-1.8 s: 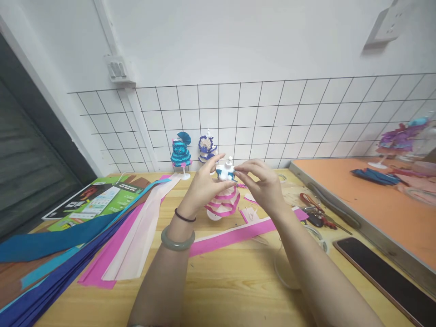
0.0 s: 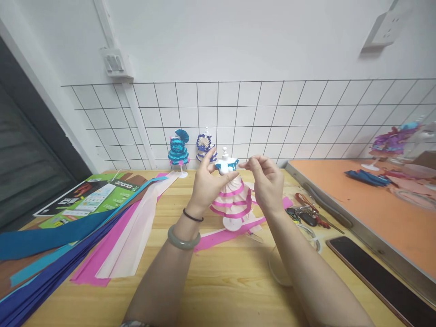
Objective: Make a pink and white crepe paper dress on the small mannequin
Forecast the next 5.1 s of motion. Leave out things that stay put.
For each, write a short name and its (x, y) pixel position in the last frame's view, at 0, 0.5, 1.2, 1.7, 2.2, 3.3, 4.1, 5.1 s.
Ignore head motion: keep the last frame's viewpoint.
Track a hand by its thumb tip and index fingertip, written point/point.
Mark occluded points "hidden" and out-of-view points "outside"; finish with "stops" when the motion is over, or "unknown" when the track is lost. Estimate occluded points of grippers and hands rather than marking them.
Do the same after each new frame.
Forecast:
small mannequin with pink and white dress: (230, 193) (226, 191) (225, 191) (224, 196) (219, 194) (220, 194) (225, 194) (226, 194)
left hand: (238, 172)/(218, 147) (237, 176)/(218, 146) (236, 177)/(218, 148) (236, 180)/(221, 148) (230, 174)/(212, 147) (229, 176)/(216, 148) (235, 179)/(221, 149) (236, 180)/(220, 147)
right hand: (253, 162)/(247, 163) (241, 166)/(238, 164) (238, 165)/(235, 167) (239, 169)/(239, 174) (237, 168)/(235, 172) (238, 172)/(235, 176) (241, 171)/(235, 172) (241, 169)/(239, 174)

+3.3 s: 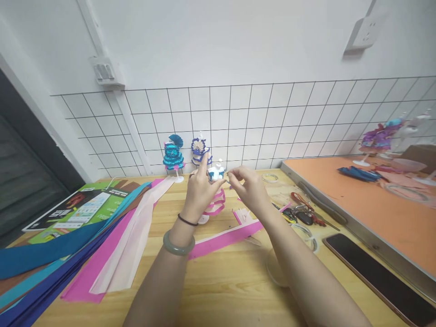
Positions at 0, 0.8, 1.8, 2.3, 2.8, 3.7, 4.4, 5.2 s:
small mannequin with pink and white dress: (215, 198) (220, 198) (220, 198) (221, 198) (222, 198) (225, 198) (225, 195) (219, 195)
right hand: (231, 175)/(229, 180) (235, 174)/(229, 176) (233, 172)/(233, 177) (234, 173)/(234, 179) (235, 172)/(233, 170) (238, 173)/(232, 174) (256, 163)/(253, 170) (240, 171)/(245, 173)

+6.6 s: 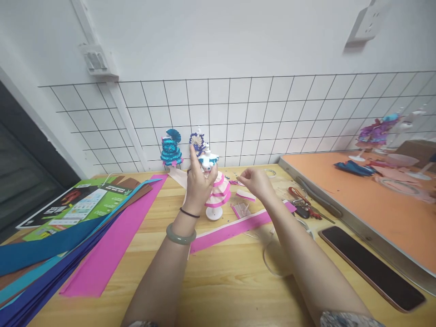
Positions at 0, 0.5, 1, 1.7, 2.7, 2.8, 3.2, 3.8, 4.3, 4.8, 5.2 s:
small mannequin with pink and white dress: (215, 188) (215, 188) (215, 187) (230, 163) (227, 160) (224, 162) (215, 169) (221, 161) (215, 170) (201, 185) (202, 185)
pale pinkish-white crepe paper sheet: (179, 178) (179, 178) (179, 178) (189, 212) (147, 223) (121, 234) (93, 256) stops
left hand: (217, 166)/(193, 145) (217, 166)/(194, 144) (213, 164)/(189, 144) (204, 175)/(191, 167) (150, 191)/(145, 194) (129, 199)/(121, 201) (105, 202)/(102, 205) (210, 197)/(211, 193) (186, 164)/(186, 163) (198, 165)/(184, 151) (196, 164)/(185, 151)
right hand: (241, 179)/(242, 180) (241, 182)/(239, 175) (228, 209)/(219, 201) (228, 187)/(229, 193) (226, 186)/(227, 194) (225, 188)/(227, 197) (219, 193)/(222, 202) (221, 189)/(222, 196) (216, 193)/(218, 200) (206, 206)/(205, 208) (208, 203)/(211, 208)

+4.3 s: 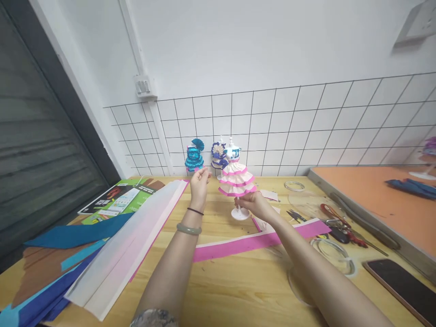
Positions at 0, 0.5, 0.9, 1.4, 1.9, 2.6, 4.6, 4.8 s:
small mannequin with pink and white dress: (236, 178) (222, 192) (223, 191) (218, 192) (221, 192) (230, 208) (234, 212) (233, 211)
left hand: (209, 171)/(208, 169) (221, 172)/(208, 158) (219, 171)/(209, 159) (216, 174)/(200, 155) (214, 173)/(211, 158) (234, 188)/(224, 162) (237, 189)/(227, 162) (238, 189)/(227, 161)
right hand: (237, 201)/(238, 209) (226, 213)/(224, 214) (228, 210)/(231, 216) (224, 210)/(226, 211) (224, 210)/(229, 213) (241, 189)/(239, 190) (247, 183)/(245, 179) (247, 186)/(242, 178)

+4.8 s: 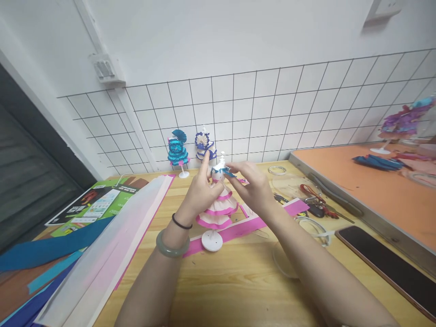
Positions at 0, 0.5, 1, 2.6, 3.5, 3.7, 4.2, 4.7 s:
small mannequin with pink and white dress: (218, 203) (217, 206) (216, 205) (203, 189) stops
black and yellow thread snips: (280, 199) (280, 199) (280, 199) (280, 199) (278, 196) (286, 180) (246, 180) (214, 173)
left hand: (222, 180)/(209, 151) (224, 182)/(214, 153) (222, 183)/(209, 152) (202, 173)/(187, 149) (201, 174)/(194, 150) (201, 173)/(194, 150) (203, 173)/(196, 152) (202, 172)/(199, 156)
right hand: (231, 176)/(225, 168) (234, 173)/(229, 174) (233, 173)/(225, 171) (256, 166)/(256, 174) (276, 190)/(280, 191) (284, 180)/(288, 182) (243, 172)/(247, 180) (210, 175)/(214, 175)

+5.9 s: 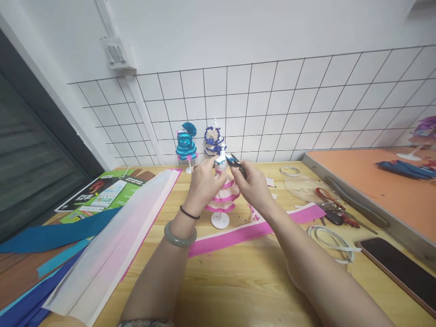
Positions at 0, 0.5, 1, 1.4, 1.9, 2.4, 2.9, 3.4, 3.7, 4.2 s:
small mannequin with pink and white dress: (221, 191) (215, 187) (210, 184) (221, 190) (227, 193) (228, 197) (228, 197) (227, 195) (230, 196) (223, 197)
black and yellow thread snips: (238, 166) (245, 171) (239, 190) (250, 194) stops
left hand: (223, 172)/(225, 158) (211, 167)/(207, 149) (211, 169)/(209, 149) (223, 174)/(224, 153) (230, 177)/(232, 156) (232, 177)/(234, 156) (229, 175)/(230, 153) (231, 176)/(231, 153) (233, 176)/(233, 156) (226, 173)/(228, 162)
right hand: (234, 169)/(235, 172) (249, 164)/(245, 173) (243, 190)/(245, 181) (235, 173)/(238, 168) (242, 169)/(241, 169) (246, 167)/(242, 167) (246, 164)/(242, 167) (242, 165)/(241, 172) (245, 164)/(245, 171) (251, 163)/(250, 170)

